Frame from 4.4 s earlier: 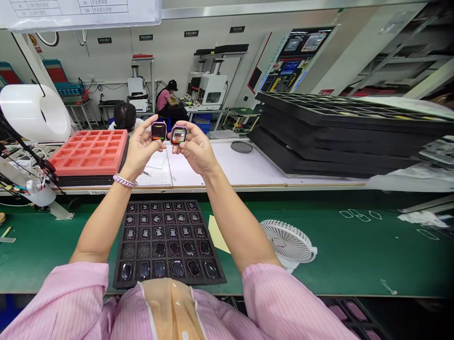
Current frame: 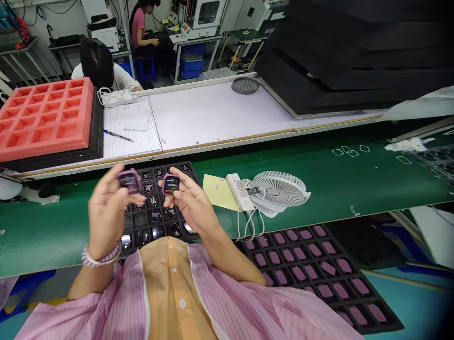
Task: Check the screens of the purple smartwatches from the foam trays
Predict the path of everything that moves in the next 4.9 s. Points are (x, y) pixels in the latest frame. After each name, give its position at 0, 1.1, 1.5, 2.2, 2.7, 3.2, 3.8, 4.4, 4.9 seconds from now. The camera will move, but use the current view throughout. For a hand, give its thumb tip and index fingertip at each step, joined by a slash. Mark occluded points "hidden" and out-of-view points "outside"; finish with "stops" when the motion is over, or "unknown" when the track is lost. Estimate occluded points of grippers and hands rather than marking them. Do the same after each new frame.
purple smartwatch: (128, 181) (154, 195) (154, 195) (155, 196) (150, 200) (137, 208) (125, 223) (123, 225) hidden
purple smartwatch: (171, 184) (170, 192) (170, 191) (170, 192) (171, 198) (156, 203) (140, 220) hidden hidden
purple smartwatch: (155, 216) hidden hidden hidden hidden hidden hidden (154, 216) (145, 195)
purple smartwatch: (170, 214) hidden hidden hidden hidden hidden hidden (167, 214) (158, 196)
left hand: (133, 185)/(127, 166) (159, 202)/(154, 181) (156, 203)/(154, 182) (151, 196)/(153, 182) (164, 203)/(154, 189) (145, 217)/(138, 201) (130, 226)/(128, 213) (157, 219)/(155, 216) (153, 198)/(149, 186)
right hand: (172, 192)/(169, 169) (167, 202)/(169, 181) (168, 202)/(169, 182) (168, 201)/(168, 182) (167, 193)/(167, 190) (152, 214)/(151, 193) (149, 223)/(147, 210) (169, 218)/(166, 215) (163, 198)/(154, 185)

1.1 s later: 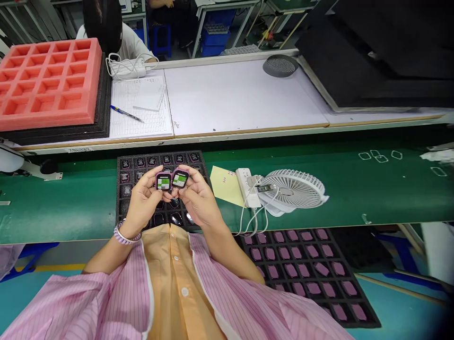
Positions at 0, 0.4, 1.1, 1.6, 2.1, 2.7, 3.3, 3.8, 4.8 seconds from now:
purple smartwatch: (164, 182) (164, 182) (164, 183) (159, 187) (142, 193) (127, 206) (125, 208) hidden hidden
purple smartwatch: (180, 179) (180, 179) (179, 180) (179, 187) (161, 190) (142, 205) hidden hidden hidden
purple smartwatch: hidden hidden hidden hidden hidden hidden (156, 202) (151, 181) (155, 185)
purple smartwatch: hidden hidden hidden hidden hidden hidden (169, 201) (166, 184) (177, 188)
left hand: (167, 189)/(163, 167) (163, 190)/(162, 167) (159, 182)/(162, 168) (172, 191)/(162, 175) (149, 202)/(142, 186) (132, 209)/(130, 197) (159, 205)/(158, 202) (161, 185)/(157, 171) (166, 184)/(159, 171)
right hand: (176, 190)/(180, 168) (177, 190)/(179, 169) (177, 190)/(179, 169) (176, 181)/(176, 177) (157, 201)/(157, 178) (151, 208)/(150, 195) (172, 205)/(169, 202) (173, 186)/(163, 171) (184, 187)/(173, 172)

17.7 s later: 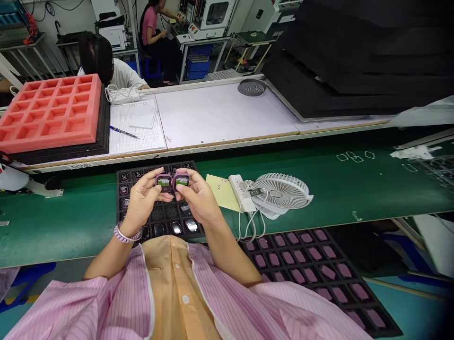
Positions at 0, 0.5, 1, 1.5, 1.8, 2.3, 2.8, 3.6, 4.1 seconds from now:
purple smartwatch: (164, 182) (163, 181) (159, 146) (148, 26) outside hidden outside outside (161, 119)
purple smartwatch: (182, 181) (181, 180) (180, 145) (193, 14) outside outside outside outside (189, 120)
left hand: (164, 185)/(162, 169) (164, 185)/(162, 168) (155, 149)/(159, 129) (145, 49)/outside unknown
right hand: (173, 185)/(176, 172) (174, 187)/(176, 171) (183, 136)/(176, 131) outside unknown

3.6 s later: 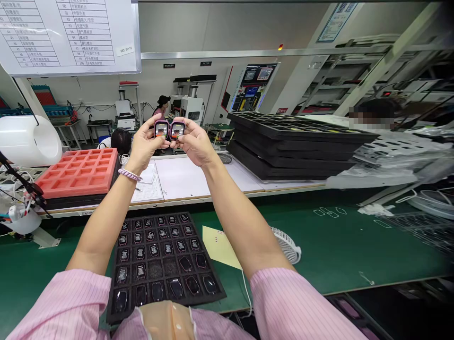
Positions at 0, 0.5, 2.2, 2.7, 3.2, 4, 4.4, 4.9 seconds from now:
purple smartwatch: (162, 130) (163, 181) (162, 223) hidden hidden (164, 237) stops
purple smartwatch: (177, 130) (179, 182) (178, 224) (189, 220) (200, 217) (177, 237) stops
left hand: (167, 138)/(161, 114) (171, 191)/(165, 169) (162, 225)/(160, 213) unknown
right hand: (175, 138)/(174, 120) (177, 191)/(176, 173) (179, 224)/(177, 214) (217, 255)/(229, 263) (200, 227)/(194, 215) (174, 236)/(174, 231) (171, 244)/(174, 229) (172, 241)/(173, 231)

